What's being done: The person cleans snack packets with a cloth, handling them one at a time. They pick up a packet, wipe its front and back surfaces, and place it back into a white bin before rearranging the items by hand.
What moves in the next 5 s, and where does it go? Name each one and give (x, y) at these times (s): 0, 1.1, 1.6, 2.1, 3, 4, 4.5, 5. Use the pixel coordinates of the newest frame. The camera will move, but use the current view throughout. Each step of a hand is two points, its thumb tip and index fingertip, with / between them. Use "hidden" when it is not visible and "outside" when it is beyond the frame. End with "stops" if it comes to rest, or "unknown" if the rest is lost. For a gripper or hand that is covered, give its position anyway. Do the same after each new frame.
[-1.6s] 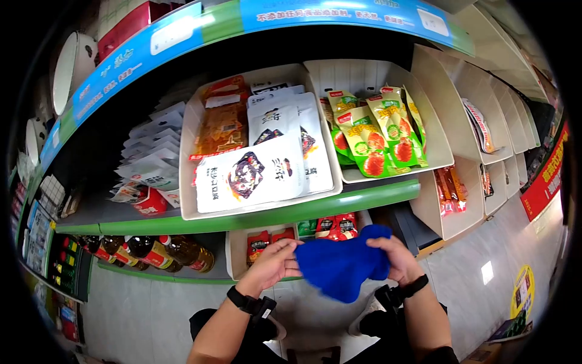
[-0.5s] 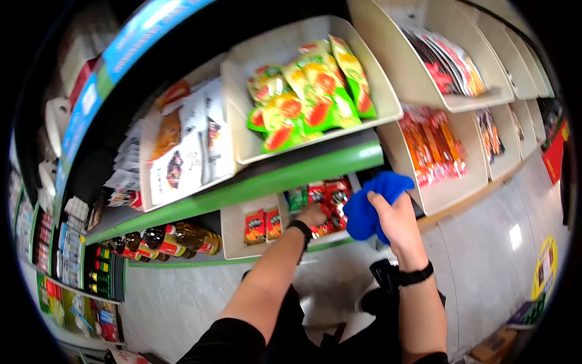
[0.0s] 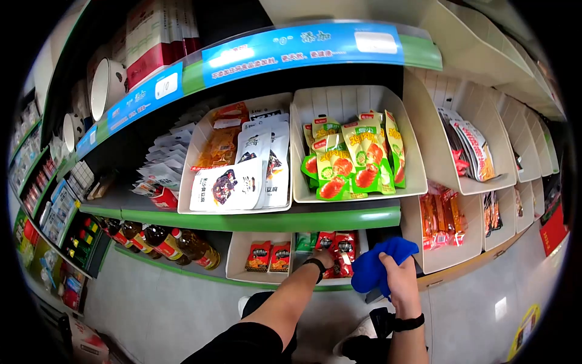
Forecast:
blue cleaning cloth: (378, 264) (370, 262) (323, 270) (314, 282) (310, 269) (299, 280) (309, 276) (300, 276)
red snack packet: (331, 267) (322, 265) (276, 271) (288, 286) (315, 242) (304, 248) (296, 264) (296, 252)
left hand: (331, 264)/(329, 254) (319, 248)/(317, 251) (264, 248)/(268, 253) (284, 260)/(284, 255) (297, 263)/(307, 256) (288, 257)/(306, 260) (297, 265)/(317, 270) (286, 254)/(309, 261)
right hand: (382, 255)/(383, 254) (376, 249)/(376, 244) (328, 259)/(328, 258) (297, 283)/(303, 275) (284, 294)/(301, 273) (280, 300)/(297, 280) (295, 286)/(317, 261) (281, 297)/(298, 277)

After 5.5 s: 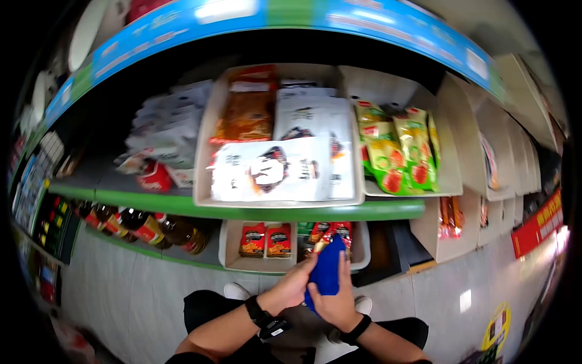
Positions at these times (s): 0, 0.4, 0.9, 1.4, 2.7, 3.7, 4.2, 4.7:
blue cleaning cloth: (326, 270) (332, 258) (343, 268) (340, 269) (341, 268) (338, 266) (348, 269) (329, 271)
red snack packet: (323, 243) (320, 254) (317, 269) (304, 241) hidden (336, 254) (330, 253) (323, 251)
left hand: (314, 253)/(330, 256) (312, 247)/(330, 250) (316, 251)/(325, 250) (300, 251)/(314, 249) (324, 254)/(340, 252) (331, 258)/(345, 256) (328, 259)/(346, 260) (314, 253)/(334, 257)
right hand: (309, 287)/(341, 254) (311, 285)/(320, 268) (353, 249)/(335, 262) (319, 288)/(321, 269) (326, 282)/(323, 279) (322, 280)/(325, 276) (331, 281)/(329, 280) (310, 293)/(312, 297)

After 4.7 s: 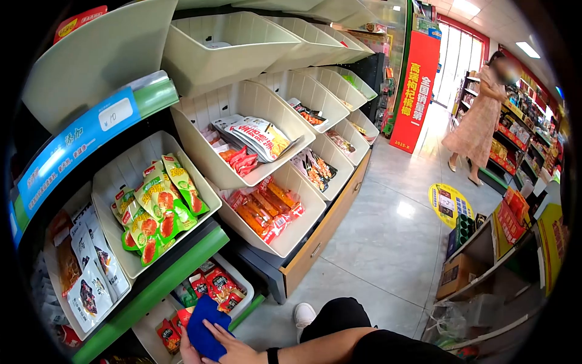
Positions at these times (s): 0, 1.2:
red snack packet: (186, 318) (188, 333)
left hand: (179, 325)/(201, 316) (173, 327)/(188, 314)
right hand: (206, 354)/(220, 353) outside/(202, 348)

